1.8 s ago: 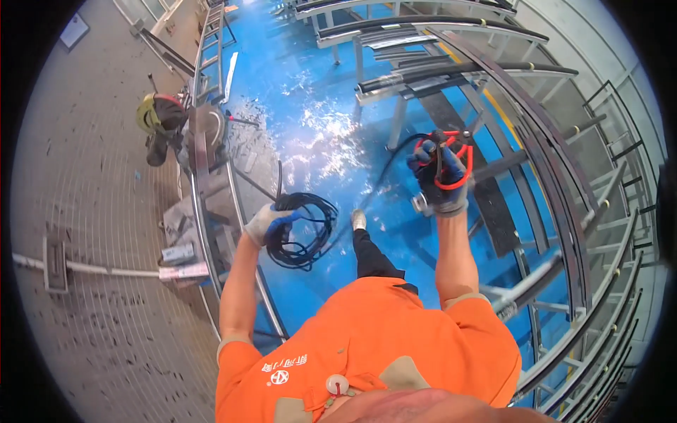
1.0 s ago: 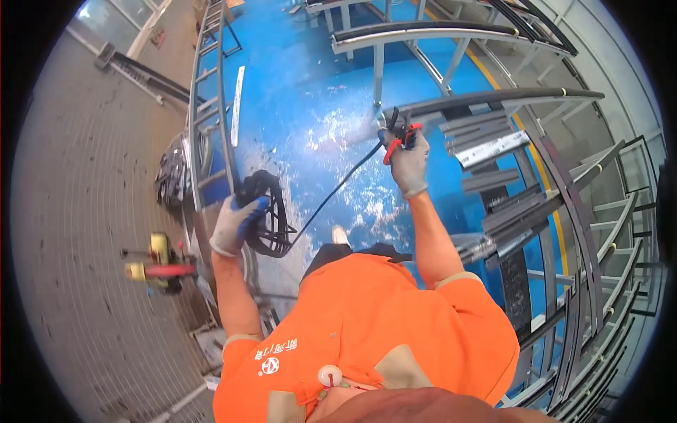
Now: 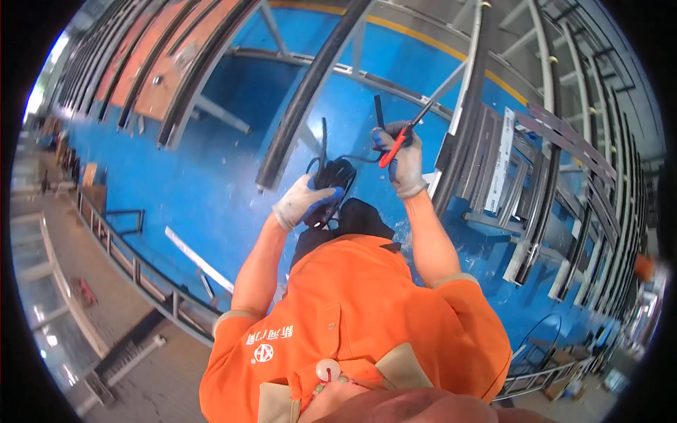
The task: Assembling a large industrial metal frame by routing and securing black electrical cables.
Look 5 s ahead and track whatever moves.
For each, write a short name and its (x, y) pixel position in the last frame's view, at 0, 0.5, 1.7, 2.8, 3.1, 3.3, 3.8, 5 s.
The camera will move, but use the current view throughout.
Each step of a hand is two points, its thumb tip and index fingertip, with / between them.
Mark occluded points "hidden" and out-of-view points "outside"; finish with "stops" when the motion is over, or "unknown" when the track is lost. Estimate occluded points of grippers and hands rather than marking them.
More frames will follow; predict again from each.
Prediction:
coil of black rubber cable: (331, 188) (384, 82) outside outside stops
red-handled scissors: (402, 140) (448, 84) outside outside outside outside outside outside
left hand: (337, 193)/(334, 197) (393, 80)/(390, 84) (400, 2)/(394, 6) (429, 1)/(428, 8) outside/(438, 2) outside outside outside
right hand: (379, 135)/(385, 132) (438, 76)/(441, 76) outside outside outside outside outside outside

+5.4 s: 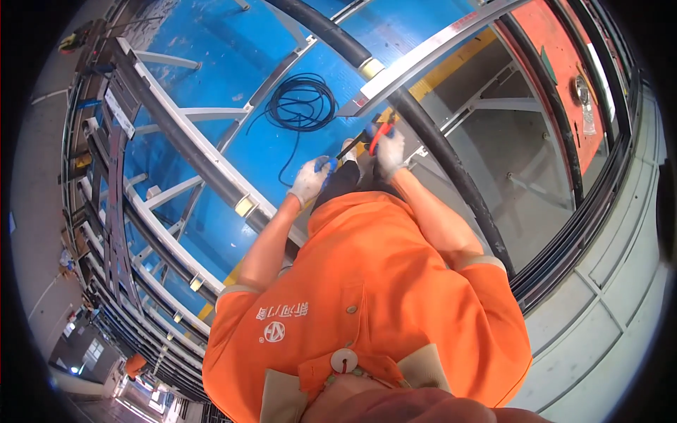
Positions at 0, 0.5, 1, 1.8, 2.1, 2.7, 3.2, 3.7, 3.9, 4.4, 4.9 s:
coil of black rubber cable: (301, 104) (302, 102) (301, 103) (300, 101) (298, 101) (299, 99) (302, 95) (303, 95) (302, 94) (317, 89) (309, 97)
red-handled scissors: (382, 134) (370, 122) (374, 117) (406, 121) (394, 147) (340, 157) (313, 180) (317, 180) (331, 173) (288, 206) (292, 209)
left hand: (332, 165)/(335, 165) (322, 156)/(323, 161) (320, 155)/(321, 154) (335, 143)/(339, 148) (351, 139)/(346, 137) (339, 132)/(346, 129) (324, 154)/(328, 155) (328, 154)/(330, 152) (337, 146)/(340, 144) (298, 180)/(301, 179) (299, 185)/(299, 187)
right hand: (373, 128)/(375, 128) (362, 120)/(364, 120) (366, 116)/(370, 115) (397, 118)/(397, 121) (385, 150)/(388, 151) (367, 124)/(369, 131) (382, 108)/(383, 115) (387, 104)/(388, 108) (399, 92)/(401, 98) (431, 63)/(431, 70) (465, 42)/(463, 50)

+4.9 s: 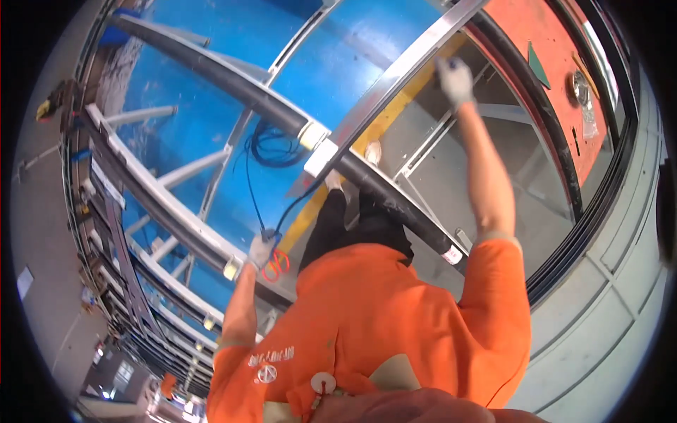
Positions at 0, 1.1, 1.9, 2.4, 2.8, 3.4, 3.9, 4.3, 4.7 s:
coil of black rubber cable: (275, 146) (245, 180) (203, 271) (220, 263) (197, 324) (269, 198) (282, 180) (280, 171) (286, 168)
red-handled scissors: (274, 262) hidden (99, 323) (120, 358) (144, 335) (226, 269) (243, 283) (237, 297) (246, 276)
left hand: (277, 239)/(278, 239) (265, 227)/(267, 216) (96, 309)/(81, 311) (108, 369)/(97, 376) (130, 332)/(115, 329) (220, 247)/(215, 237) (230, 267)/(232, 267) (230, 277)/(231, 277) (245, 255)/(245, 254)
right hand: (436, 63)/(436, 71) (345, 232)/(348, 224) (350, 216)/(343, 211) (241, 178)/(250, 177) unknown

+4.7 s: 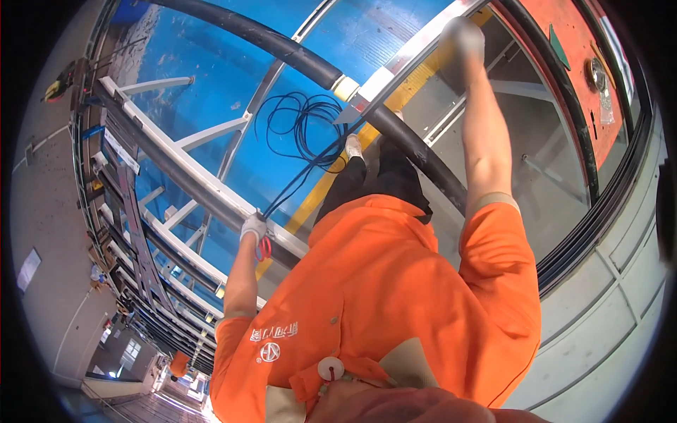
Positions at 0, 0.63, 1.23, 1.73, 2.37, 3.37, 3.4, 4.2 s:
coil of black rubber cable: (309, 129) (307, 129) (312, 128) (316, 118) (340, 126) (359, 126) (357, 129) (337, 148)
red-handled scissors: (262, 245) (272, 247) (294, 221) (321, 183) hidden hidden hidden hidden
left hand: (261, 223)/(261, 222) (275, 219)/(273, 218) (300, 193)/(297, 188) (327, 158)/(325, 150) (393, 30)/(376, 22) (383, 74)/(362, 55) (382, 77)/(360, 58) (325, 140)/(309, 127)
right hand: (454, 27)/(457, 35) (425, 52)/(426, 60) (411, 66)/(413, 72) (424, 41)/(433, 49) (410, 52)/(413, 58) outside/(468, 3) outside/(466, 5) (485, 117)/(481, 121)

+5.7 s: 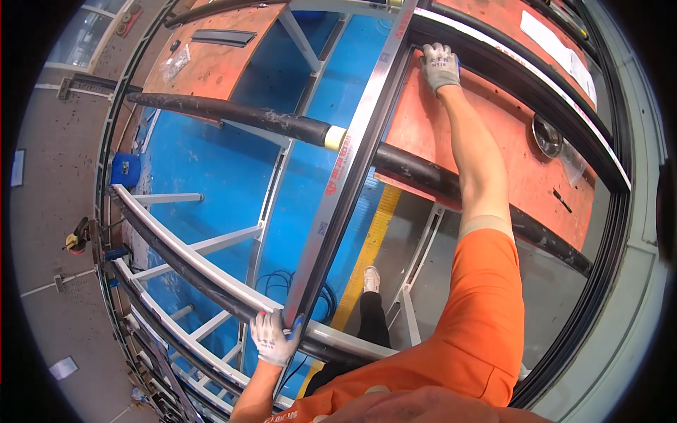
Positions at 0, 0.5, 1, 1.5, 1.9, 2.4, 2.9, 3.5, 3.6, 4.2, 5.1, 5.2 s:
coil of black rubber cable: (307, 298) (314, 293) (314, 295) (310, 306) (313, 301) (308, 308) (243, 356) (253, 364) (251, 367) (257, 354) (230, 417) (228, 418)
red-handled scissors: hidden hidden hidden hidden hidden hidden hidden (252, 415) (253, 415) (253, 408) (283, 399) (290, 398)
large dark metal frame: (508, 74) (507, 69) (520, 82) stops
left hand: (298, 323)/(280, 311) (294, 323)/(278, 312) (296, 322)/(279, 310) (300, 315)/(283, 302) (300, 314)/(285, 306) (304, 305)/(285, 292) (260, 294)/(252, 283) (269, 403)/(260, 398) (271, 402)/(263, 399) (272, 393)/(265, 390) (267, 404)/(264, 394) (276, 401)/(273, 391)
right hand: (426, 57)/(428, 52) (427, 50)/(430, 43) (392, 97)/(394, 106) (400, 80)/(401, 85) (402, 64)/(404, 71) (404, 128)/(402, 127) (334, 306)/(334, 307) (332, 285)/(340, 282) (330, 285)/(340, 282) (344, 241)/(355, 242) (300, 402)/(287, 396) (307, 398)/(294, 392)

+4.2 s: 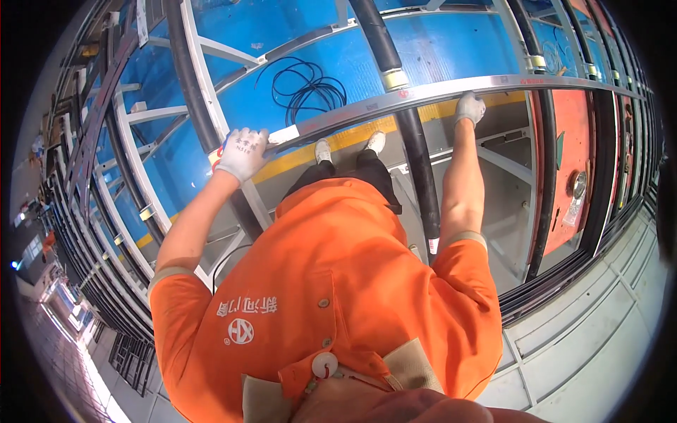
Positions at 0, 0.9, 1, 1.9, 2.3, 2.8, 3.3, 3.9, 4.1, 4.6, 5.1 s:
coil of black rubber cable: (309, 91) (252, 118) (248, 117) (280, 103) (283, 102) (287, 99) (285, 98) (275, 106) (275, 103) (279, 90) (293, 87)
red-handled scissors: (218, 159) (331, 153) (335, 158) (393, 173) (385, 157) (378, 152) (382, 154) (373, 149) (393, 97) (424, 91) (535, 134)
left hand: (268, 150)/(261, 141) (302, 145)/(306, 131) (318, 150)/(320, 135) (342, 133)/(343, 137) (338, 137)/(341, 136) (337, 134)/(335, 143) (337, 134)/(336, 139) (261, 139)/(266, 135) (265, 132)/(268, 129) (270, 114)/(266, 113) (306, 107)/(300, 97)
right hand: (473, 93)/(469, 101) (338, 173)/(333, 154) (350, 173)/(346, 155) (385, 177)/(395, 176) (378, 160)/(382, 165) (373, 158)/(378, 162) (373, 157)/(382, 166) (364, 147)/(365, 130) (387, 97)/(390, 84) (421, 98)/(421, 82) (523, 130)/(527, 122)

